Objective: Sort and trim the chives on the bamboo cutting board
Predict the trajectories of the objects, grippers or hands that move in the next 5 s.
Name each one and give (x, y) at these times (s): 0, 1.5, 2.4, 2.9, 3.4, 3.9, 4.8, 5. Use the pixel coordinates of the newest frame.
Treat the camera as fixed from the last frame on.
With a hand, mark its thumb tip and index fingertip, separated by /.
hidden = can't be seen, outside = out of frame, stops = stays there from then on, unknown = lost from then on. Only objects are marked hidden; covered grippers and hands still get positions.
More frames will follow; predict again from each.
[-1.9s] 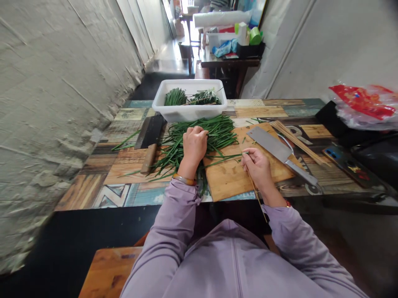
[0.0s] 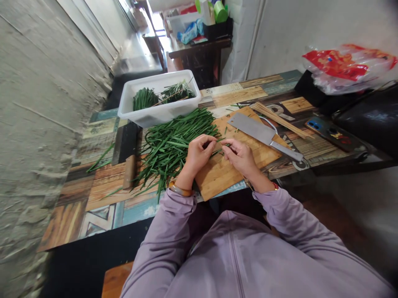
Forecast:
thin bamboo skewer: (245, 180) (245, 180) (245, 180) (244, 180) (242, 181) (243, 180) (236, 185) (235, 187)
left hand: (214, 142)/(217, 145) (214, 143)/(218, 144) (215, 144)/(218, 146) (217, 146)/(220, 149) (220, 149)/(224, 148) (219, 150)/(221, 154) stops
right hand: (222, 147)/(218, 145) (222, 148)/(219, 145) (222, 148)/(220, 146) (222, 148)/(221, 137) (227, 142)/(222, 143) (222, 146)/(222, 147) (219, 149)/(219, 149) (220, 149)/(219, 150)

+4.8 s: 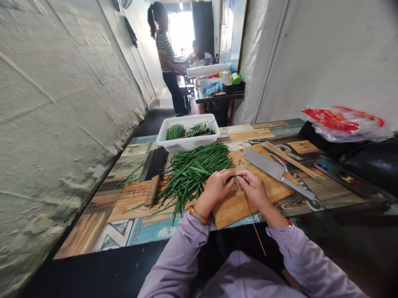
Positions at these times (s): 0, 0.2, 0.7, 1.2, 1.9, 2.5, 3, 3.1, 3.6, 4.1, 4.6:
thin bamboo skewer: (251, 215) (250, 217) (252, 215) (262, 215) (263, 213) (267, 214) (264, 209) (265, 210) (262, 210) stops
small bunch of green chives: (231, 178) (232, 179) (232, 177) (232, 175) (224, 189) (234, 179) (234, 179) (235, 180) (226, 185) (227, 184) (231, 181)
left hand: (234, 179)/(234, 181) (234, 179)/(234, 183) (235, 180)/(235, 182) (223, 179)/(223, 178) (210, 174)/(212, 171) (227, 169)/(228, 170) (239, 170)/(238, 173) (236, 169)/(235, 172) (209, 158)/(210, 155) (221, 168)/(221, 169) (226, 169)/(230, 168)
right hand: (236, 177)/(235, 177) (236, 177)/(236, 178) (235, 177)/(234, 175) (246, 171)/(244, 170) (239, 181)/(235, 179) (246, 173)/(242, 172) (245, 174)/(242, 173) stops

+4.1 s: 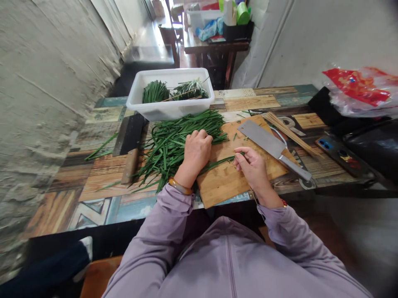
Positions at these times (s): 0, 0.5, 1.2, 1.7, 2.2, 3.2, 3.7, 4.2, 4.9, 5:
small bunch of green chives: (217, 163) (222, 159) (222, 159) (222, 159) (223, 159) (225, 164) (225, 161) (222, 164) (221, 164) (223, 162)
left hand: (211, 143)/(211, 144) (216, 145)/(221, 144) (218, 144)/(223, 144) (216, 145)/(220, 147) (216, 144)/(221, 142) (223, 154)/(224, 155) (220, 150)/(220, 152) (218, 150)/(219, 152) (224, 148)/(221, 146) (226, 146)/(223, 145)

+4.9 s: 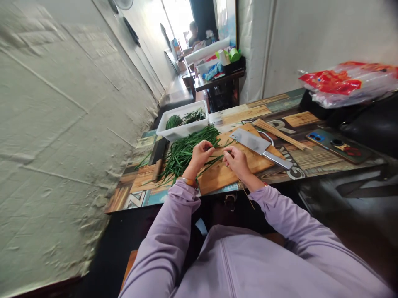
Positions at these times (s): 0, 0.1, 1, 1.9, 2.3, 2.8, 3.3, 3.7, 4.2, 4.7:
thin bamboo skewer: (241, 184) (242, 181) (242, 162) (240, 162) (242, 165) (237, 166) stops
small bunch of green chives: (212, 161) (213, 159) (214, 153) (215, 154) (215, 157) (213, 156) stops
left hand: (214, 150)/(212, 149) (215, 148)/(213, 148) (218, 142)/(217, 145) (219, 144)/(218, 145) (216, 145)/(216, 145) stops
right hand: (224, 152)/(223, 152) (224, 151)/(223, 151) (223, 142)/(223, 143) (224, 141)/(223, 138) (225, 141)/(224, 137) (221, 143)/(220, 142) (219, 145)/(218, 145) stops

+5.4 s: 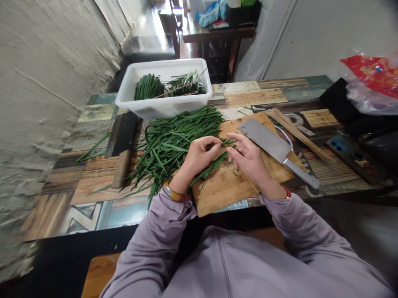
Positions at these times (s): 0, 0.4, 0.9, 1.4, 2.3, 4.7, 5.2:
left hand: (221, 145)/(223, 148) (220, 146)/(223, 150) (225, 150)/(228, 153) (216, 140)/(217, 129) (222, 147)/(220, 145) (219, 149)/(219, 156) (229, 155)/(227, 159)
right hand: (226, 149)/(226, 136) (227, 148)/(227, 142) (228, 146)/(230, 145) (232, 144)/(233, 143) (227, 149)/(224, 147) stops

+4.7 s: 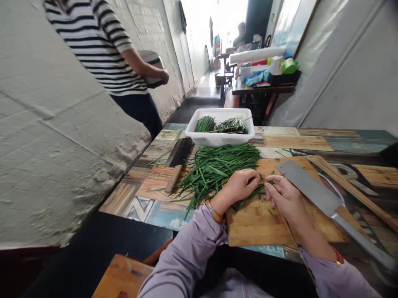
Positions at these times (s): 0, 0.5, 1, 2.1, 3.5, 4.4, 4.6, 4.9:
thin bamboo skewer: (289, 231) (287, 229) (289, 229) (296, 226) (291, 229) (298, 236) (297, 235) (292, 230)
small bunch of green chives: (254, 193) (249, 197) (256, 194) (255, 192) (247, 197) (252, 196) (255, 199) (256, 194)
left hand: (259, 179)/(257, 185) (269, 187)/(265, 190) (270, 188)/(266, 193) (271, 184)/(270, 184) (269, 188)/(255, 190) (272, 189)/(269, 188) (276, 191)/(274, 193) (265, 189)/(259, 198)

